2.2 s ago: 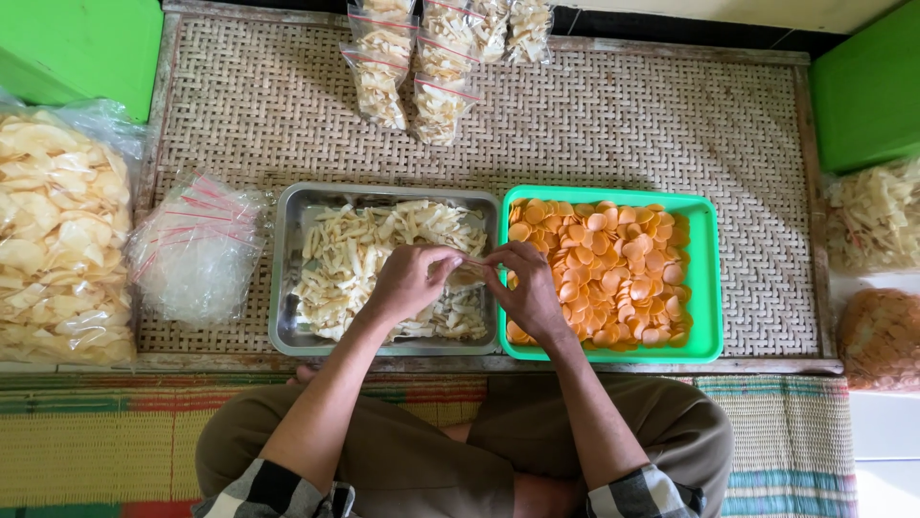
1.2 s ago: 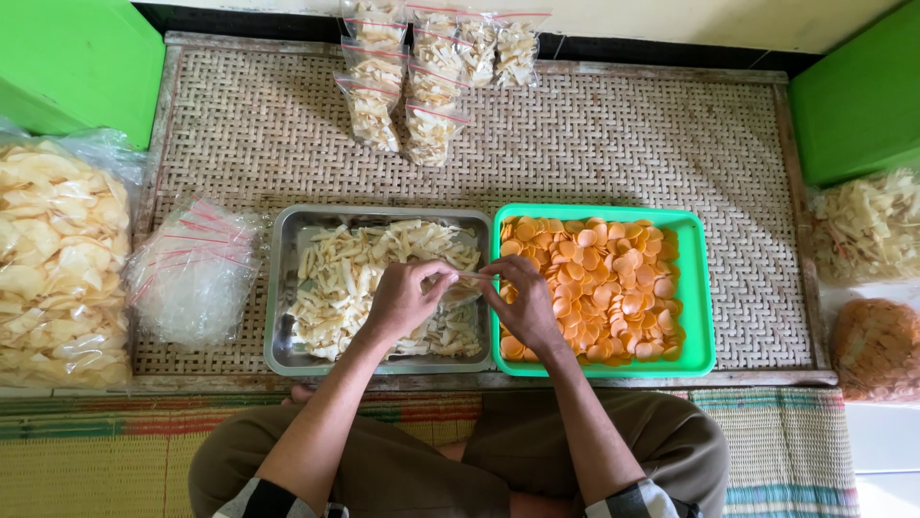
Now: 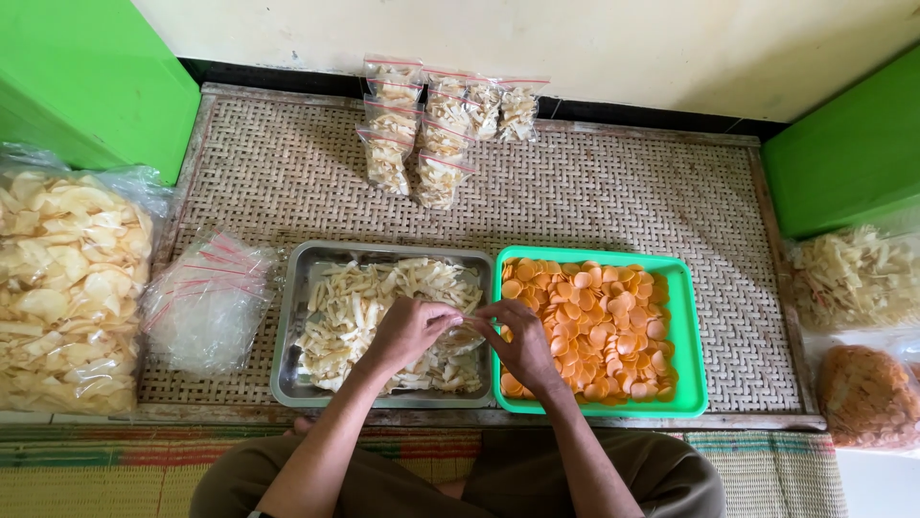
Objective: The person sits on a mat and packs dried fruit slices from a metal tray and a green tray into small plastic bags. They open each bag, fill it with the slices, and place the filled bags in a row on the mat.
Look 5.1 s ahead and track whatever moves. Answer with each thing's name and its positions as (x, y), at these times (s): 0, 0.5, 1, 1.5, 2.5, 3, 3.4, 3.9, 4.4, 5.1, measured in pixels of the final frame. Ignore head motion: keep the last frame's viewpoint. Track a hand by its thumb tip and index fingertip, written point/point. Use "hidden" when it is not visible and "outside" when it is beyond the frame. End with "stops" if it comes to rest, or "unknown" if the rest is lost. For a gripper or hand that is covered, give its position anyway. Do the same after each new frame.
small zip bag of pale slices: (463, 331) (458, 326) (534, 189) (522, 99) (491, 124) (465, 133) stops
left hand: (453, 322)/(459, 324) (473, 323)/(465, 286) (463, 312)/(463, 308) (474, 312)/(474, 306) (473, 348)/(475, 339) (469, 350)/(471, 342) (422, 322)/(428, 316) (368, 335)/(368, 335) (230, 304)/(176, 282) (229, 286)/(186, 277)
right hand: (476, 324)/(475, 317) (478, 322)/(480, 321) (549, 189)/(548, 193) (523, 99)/(525, 105) (488, 122)/(487, 125) (495, 125)/(499, 114) (495, 232)/(496, 210) (433, 352)/(432, 330) (425, 368)/(423, 357) (426, 369)/(426, 363)

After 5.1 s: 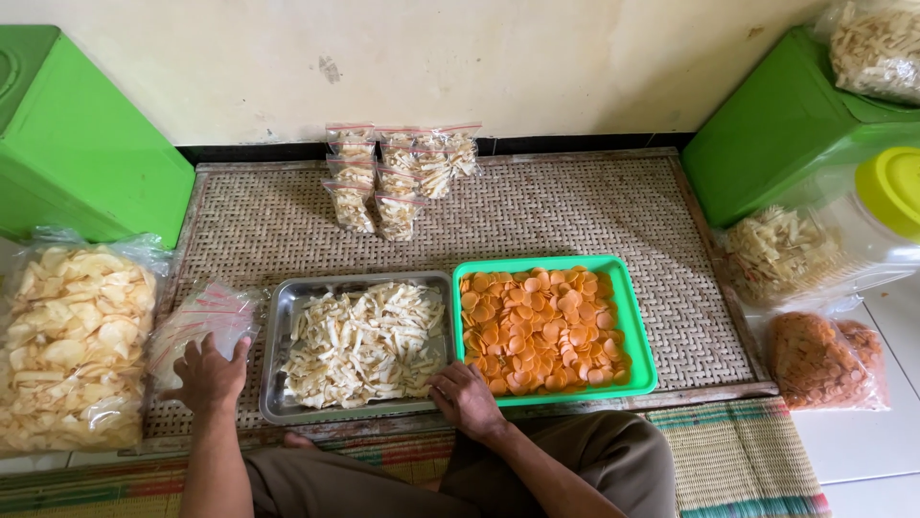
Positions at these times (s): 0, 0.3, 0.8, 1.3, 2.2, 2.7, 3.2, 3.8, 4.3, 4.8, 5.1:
clear zip bag with red strip: hidden (210, 329) (191, 315) (372, 321) (436, 338) (437, 338) (434, 347) (444, 343) (450, 353) (449, 351) (441, 346)
left hand: (246, 337)/(208, 335) (229, 353)/(205, 343) (180, 335)/(184, 337) (346, 344)/(350, 338) (407, 331)/(404, 303) (403, 333)/(411, 325) (396, 322)/(406, 325) (428, 330)/(420, 320) (439, 360)/(436, 341) (430, 356)/(426, 337) (425, 352)/(424, 364)
right hand: (429, 389)/(428, 383) (431, 385)/(429, 379) (434, 381)/(433, 375) (437, 373)/(437, 354) (477, 332)/(478, 330) (492, 325)/(472, 330) (466, 359)/(459, 351) (446, 375)/(446, 354) (464, 361)/(466, 369) (460, 365)/(465, 371) (444, 361)/(444, 352)

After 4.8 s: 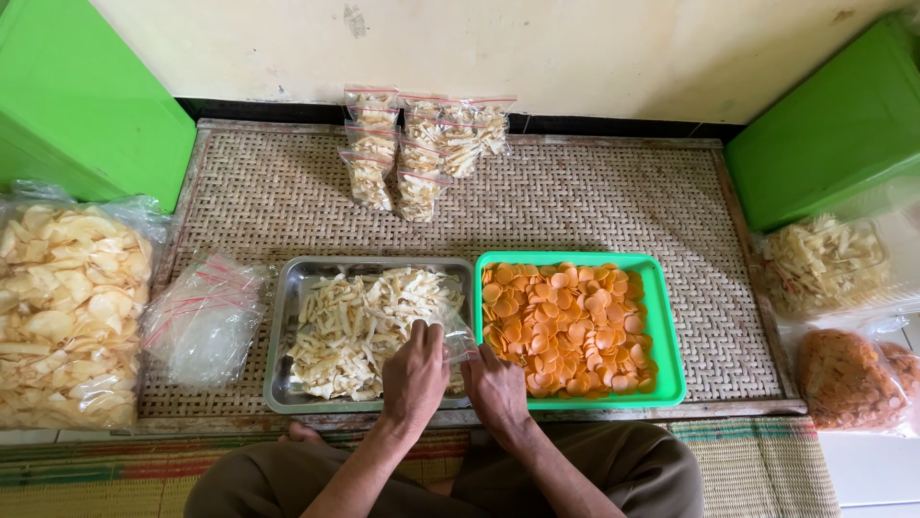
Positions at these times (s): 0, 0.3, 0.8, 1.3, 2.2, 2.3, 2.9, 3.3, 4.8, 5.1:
clear zip bag with red strip: (457, 342) (451, 339) (469, 353) (460, 349) (465, 351) (464, 347) (464, 363) (467, 382) (440, 329) (444, 331)
left hand: (436, 347)/(434, 328) (432, 343)/(431, 357) (448, 344)/(445, 357) (462, 341)/(449, 362) (441, 347)/(436, 370) (440, 343)/(431, 365) (456, 342)/(440, 343) (458, 360)/(448, 379) (429, 337)/(426, 312) (426, 339)/(428, 315)
right hand: (468, 358)/(472, 365) (454, 357)/(455, 348) (480, 344)/(480, 351) (468, 342)/(481, 353) (483, 340)/(488, 359) (479, 343)/(486, 354) (478, 359)/(482, 376) (482, 382)/(493, 393) (486, 323)/(476, 332) (475, 330)/(474, 334)

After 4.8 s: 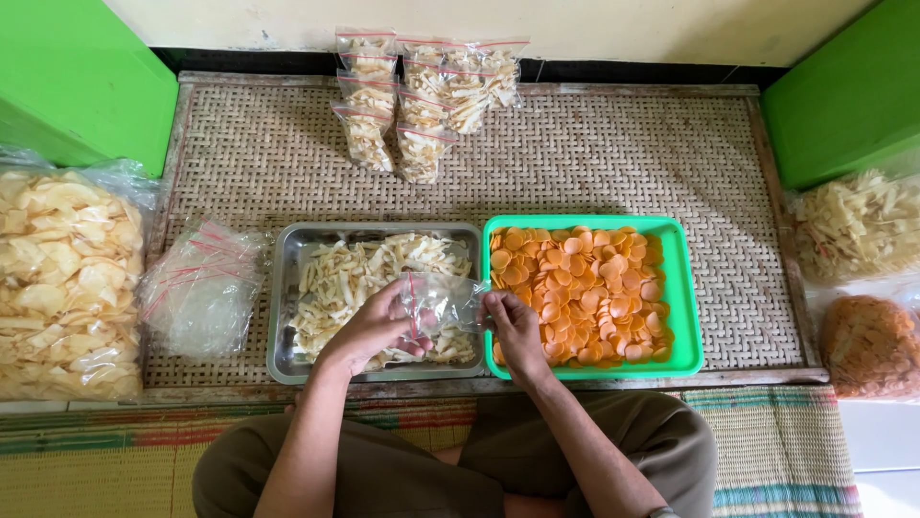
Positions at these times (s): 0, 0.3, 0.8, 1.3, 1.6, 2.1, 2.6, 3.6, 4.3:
clear zip bag with red strip: (443, 302) (446, 304) (432, 322) (433, 320) (433, 324) (219, 246) (225, 248) (248, 206) (248, 206)
clear zip bag with red strip: hidden hidden hidden hidden hidden hidden hidden (242, 274) (443, 330)
left hand: (430, 312)/(428, 284) (427, 314)/(430, 288) (413, 301)/(423, 287) (404, 298)/(418, 284) (408, 304)/(413, 302) (196, 272)/(181, 265) (227, 294)/(164, 268) (247, 297)/(265, 290) (411, 327)/(424, 301)
right hand: (491, 295)/(481, 304) (480, 302)/(479, 306) (474, 305)/(468, 320) (483, 297)/(475, 314) (480, 302)/(471, 313) (465, 315)/(457, 314) (463, 315)/(455, 314) (459, 317)/(454, 311) (462, 329)/(459, 316)

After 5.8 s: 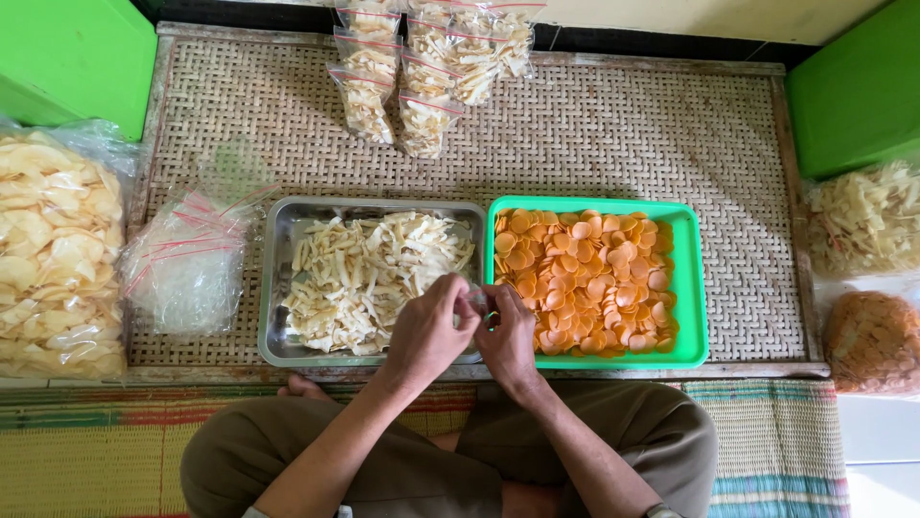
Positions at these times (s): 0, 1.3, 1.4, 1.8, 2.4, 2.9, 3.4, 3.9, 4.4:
clear zip bag with red strip: (474, 299) (471, 291) (472, 292) (476, 295) (462, 286) (443, 308) (434, 309) (439, 310) (442, 310)
left hand: (460, 305)/(462, 301) (453, 292)/(452, 300) (456, 293)/(456, 304) (469, 308)/(472, 328) (446, 291)/(451, 286) (438, 292)/(446, 279) (424, 289)/(424, 294) (421, 289)/(422, 292) (431, 293)/(434, 294)
right hand: (479, 308)/(481, 290) (495, 295)/(494, 309) (498, 297)/(499, 311) (497, 303)/(502, 306) (475, 306)/(485, 290) (461, 298)/(470, 317) (486, 272)/(473, 261) (473, 278)/(473, 274) (457, 313)/(454, 306)

